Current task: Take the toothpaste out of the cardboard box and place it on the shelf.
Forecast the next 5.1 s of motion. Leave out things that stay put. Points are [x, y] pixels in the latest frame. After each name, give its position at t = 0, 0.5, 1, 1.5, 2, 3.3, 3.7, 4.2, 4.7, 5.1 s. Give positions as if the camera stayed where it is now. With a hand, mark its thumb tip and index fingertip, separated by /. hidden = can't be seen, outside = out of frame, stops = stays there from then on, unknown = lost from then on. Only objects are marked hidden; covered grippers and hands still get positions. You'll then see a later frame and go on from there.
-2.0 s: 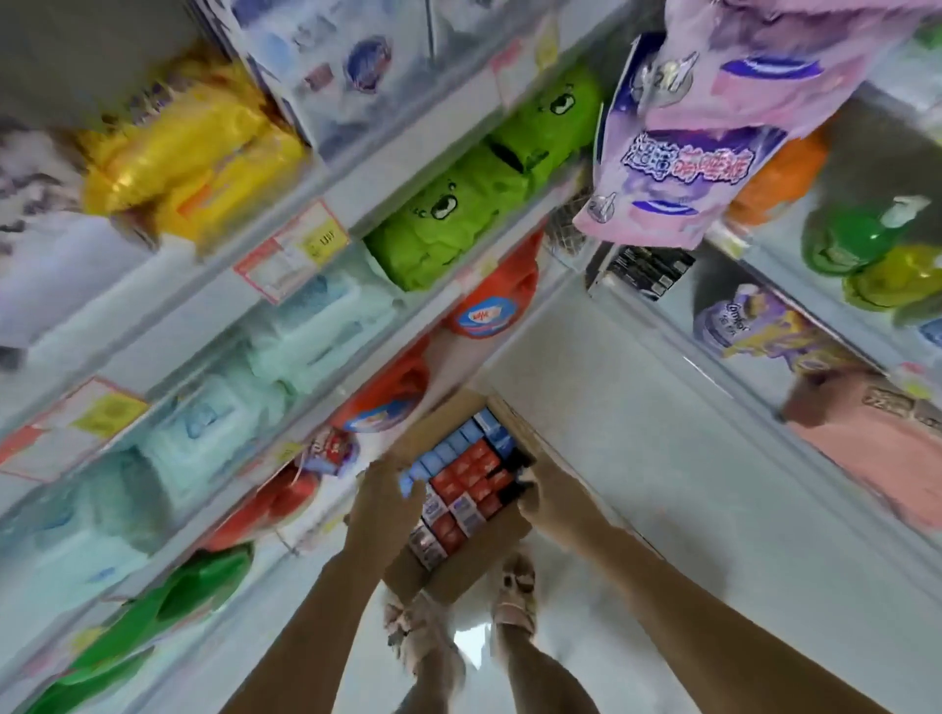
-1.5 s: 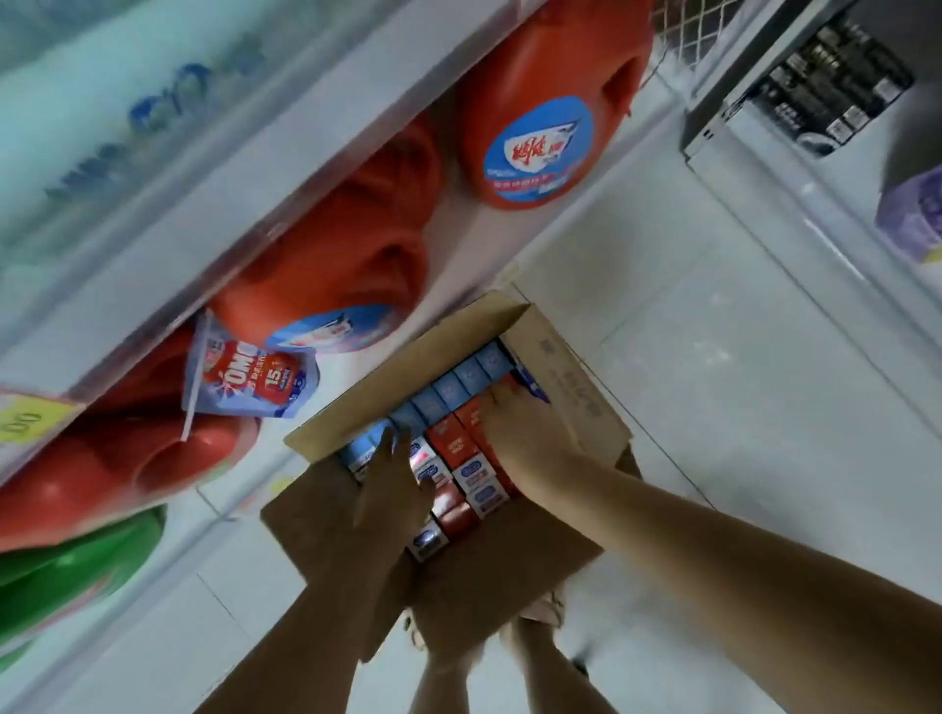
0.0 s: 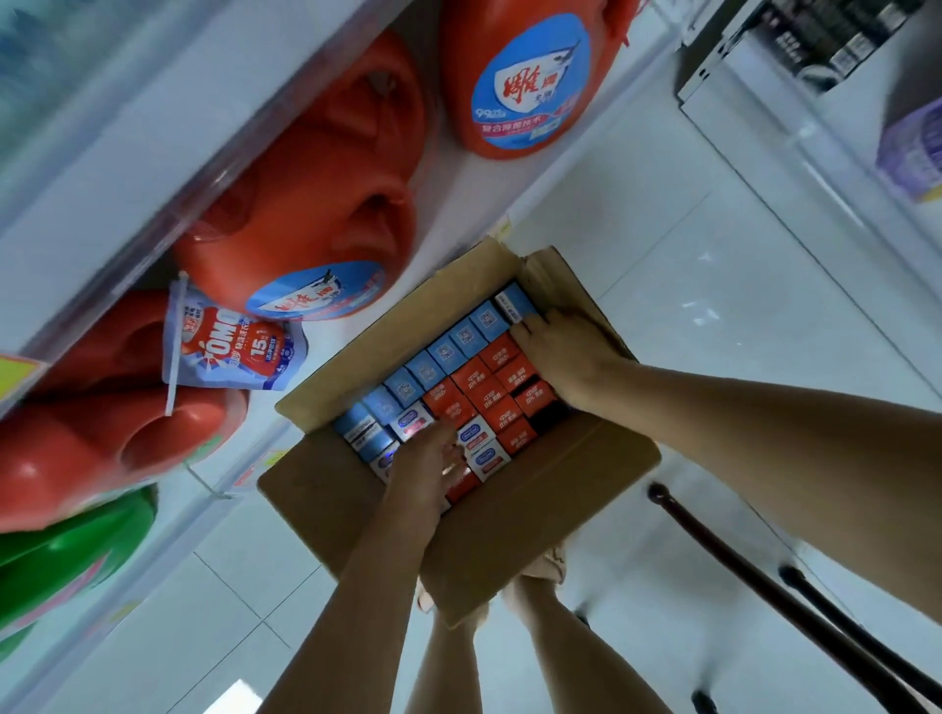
left hand: [458, 426]/[465, 427] [681, 352]/[753, 386] unknown

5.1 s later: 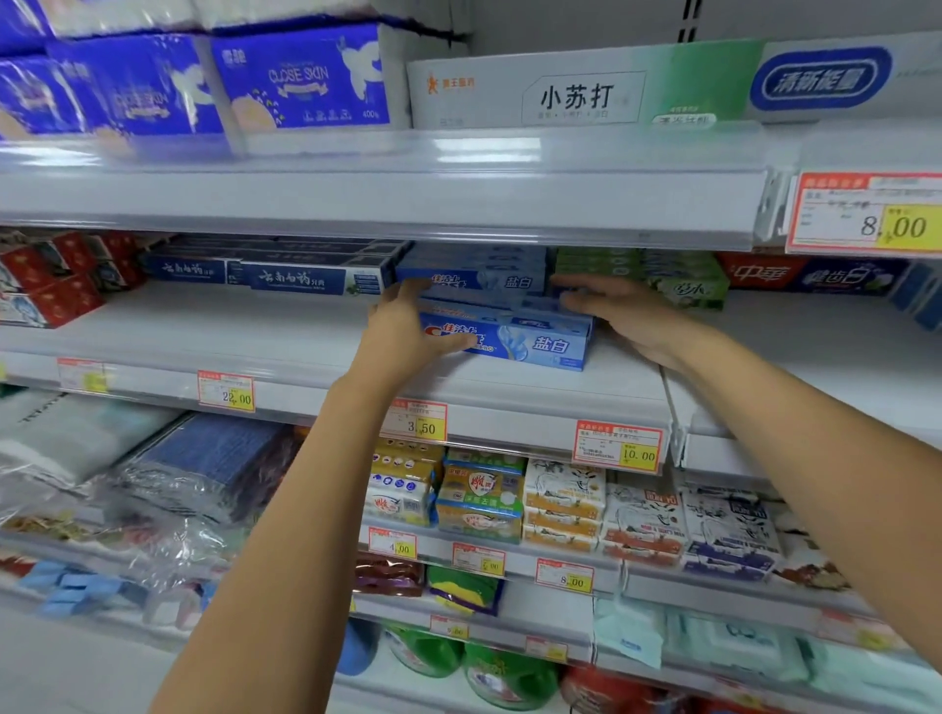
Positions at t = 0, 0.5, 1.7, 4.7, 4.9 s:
pair of blue Crest toothpaste boxes: [503, 330] [480, 317] [462, 302] hidden hidden
left hand: [474, 336]/[433, 285] [428, 322]/[410, 284] [411, 314]/[387, 301] outside outside
right hand: [556, 301]/[546, 276] [528, 345]/[551, 316] [524, 312]/[546, 309] outside outside

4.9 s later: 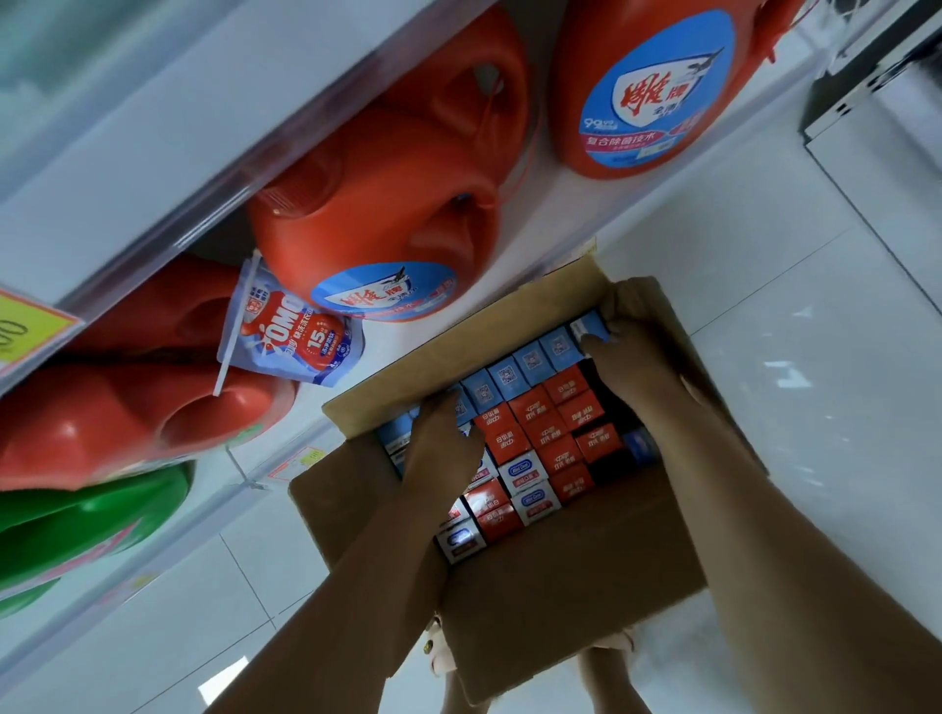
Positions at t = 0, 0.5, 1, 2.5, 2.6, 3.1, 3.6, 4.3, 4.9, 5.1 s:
pair of white and light-blue Lengsuanling toothpaste boxes: [577, 336] [555, 346] [560, 349] [572, 377] [573, 374] hidden hidden hidden hidden hidden
left hand: [479, 419]/[457, 381] [463, 425]/[454, 388] [464, 431]/[452, 394] [520, 437]/[522, 439] [515, 436]/[518, 438] [519, 449]/[663, 472] unknown
right hand: [580, 338]/[590, 333] [539, 359]/[573, 322] [544, 365]/[583, 314] [558, 378]/[573, 336] [552, 379]/[571, 332] [800, 513]/[893, 424] unknown

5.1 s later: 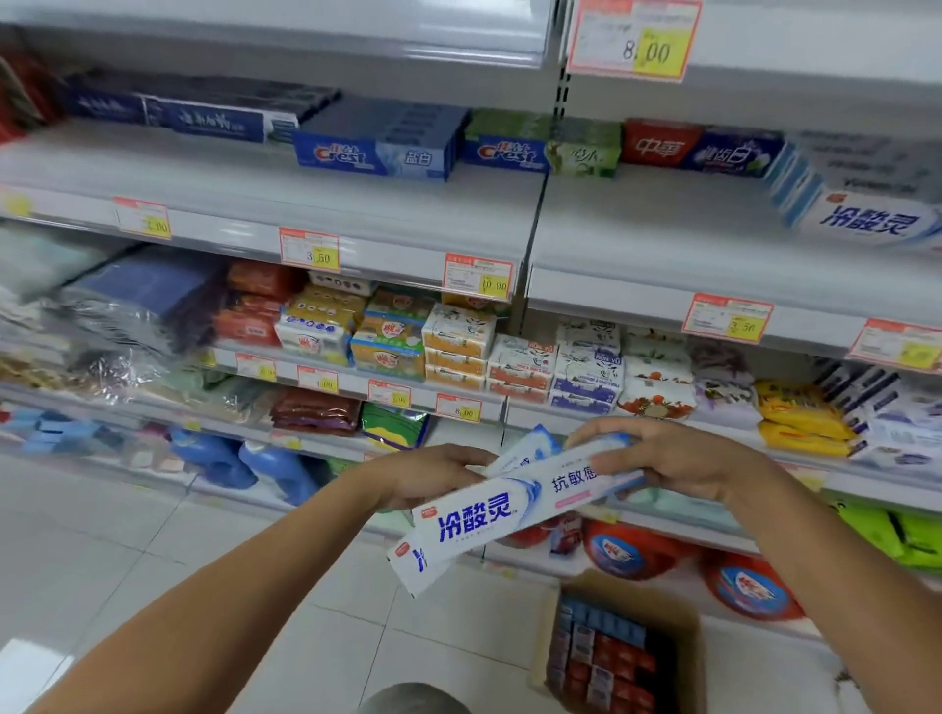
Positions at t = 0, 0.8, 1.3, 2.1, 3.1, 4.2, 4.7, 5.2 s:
pair of white and light-blue Lengsuanling toothpaste boxes: [508, 502] [614, 434] [745, 304] outside outside outside outside outside
left hand: [498, 493]/[510, 473] [605, 433]/[605, 447] [730, 286]/[757, 296] outside outside outside outside outside
right hand: [581, 461]/[569, 451] [712, 361]/[695, 344] outside/[832, 245] outside outside outside outside outside

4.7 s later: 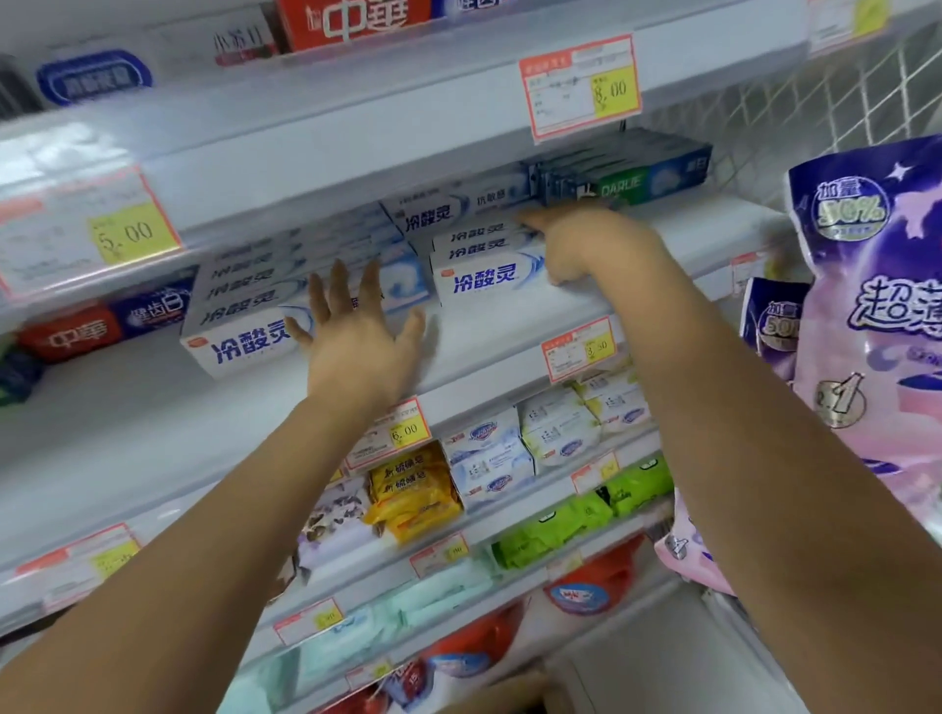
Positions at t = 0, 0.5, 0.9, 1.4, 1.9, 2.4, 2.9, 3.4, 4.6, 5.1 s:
pair of white and light-blue Lengsuanling toothpaste boxes: [518, 259] [502, 240] [490, 225] [483, 221] stops
left hand: [416, 304]/[373, 253] [415, 307]/[370, 252] [413, 310]/[370, 254] [411, 310]/[370, 253] [407, 311]/[369, 252] [280, 349]/[159, 308] [233, 349]/[230, 351] [274, 518]/[286, 534] outside outside
right hand: [568, 264]/[517, 210] [523, 249]/[471, 201] [499, 220]/[454, 195] [490, 209]/[474, 187] [477, 217]/[455, 191] [435, 296]/[451, 264] [429, 302]/[422, 272] [428, 404]/[477, 440] outside outside

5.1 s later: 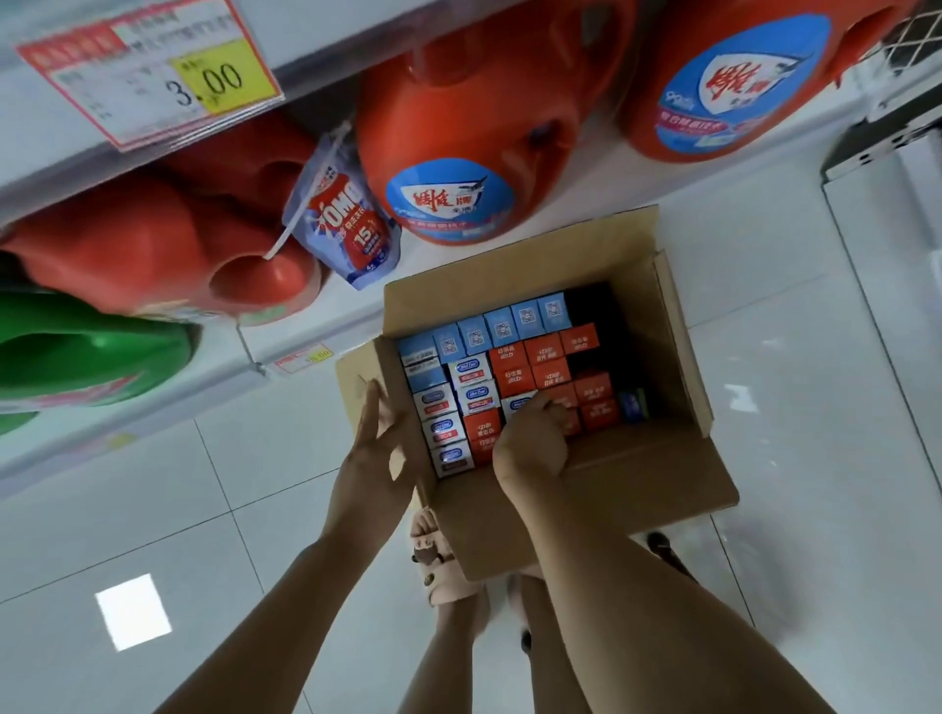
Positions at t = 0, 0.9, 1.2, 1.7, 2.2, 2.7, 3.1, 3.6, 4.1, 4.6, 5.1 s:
pair of white baking-soda toothpaste boxes with blue oval logo: [518, 411] [523, 409] [519, 411] [537, 416] [619, 402] [789, 380] hidden hidden hidden hidden hidden
left hand: [416, 448]/[415, 396] [417, 450]/[412, 395] [418, 454]/[413, 397] [448, 454]/[449, 403] [633, 447]/[562, 361] [765, 458]/[695, 327] unknown
right hand: [514, 424]/[550, 392] [507, 428]/[554, 386] [515, 422]/[554, 387] [515, 437]/[568, 387] [589, 398]/[664, 335] [806, 373]/[876, 278] unknown

